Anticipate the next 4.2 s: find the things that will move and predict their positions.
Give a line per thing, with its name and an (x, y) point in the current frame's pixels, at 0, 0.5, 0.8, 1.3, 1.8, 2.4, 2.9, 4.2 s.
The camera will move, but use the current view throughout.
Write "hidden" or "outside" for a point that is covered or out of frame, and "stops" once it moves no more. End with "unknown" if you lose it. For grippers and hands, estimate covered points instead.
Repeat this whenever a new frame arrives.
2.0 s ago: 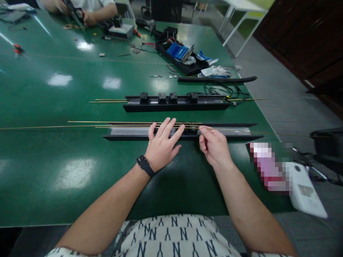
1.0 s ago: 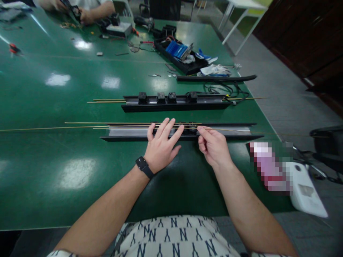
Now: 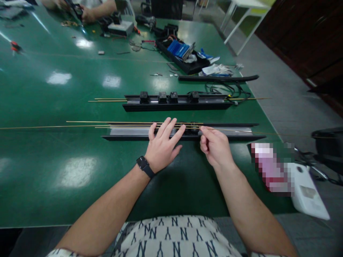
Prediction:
long thin brass rod: (202, 128) (202, 128) (203, 127) (203, 127) (204, 128) (206, 128) stops

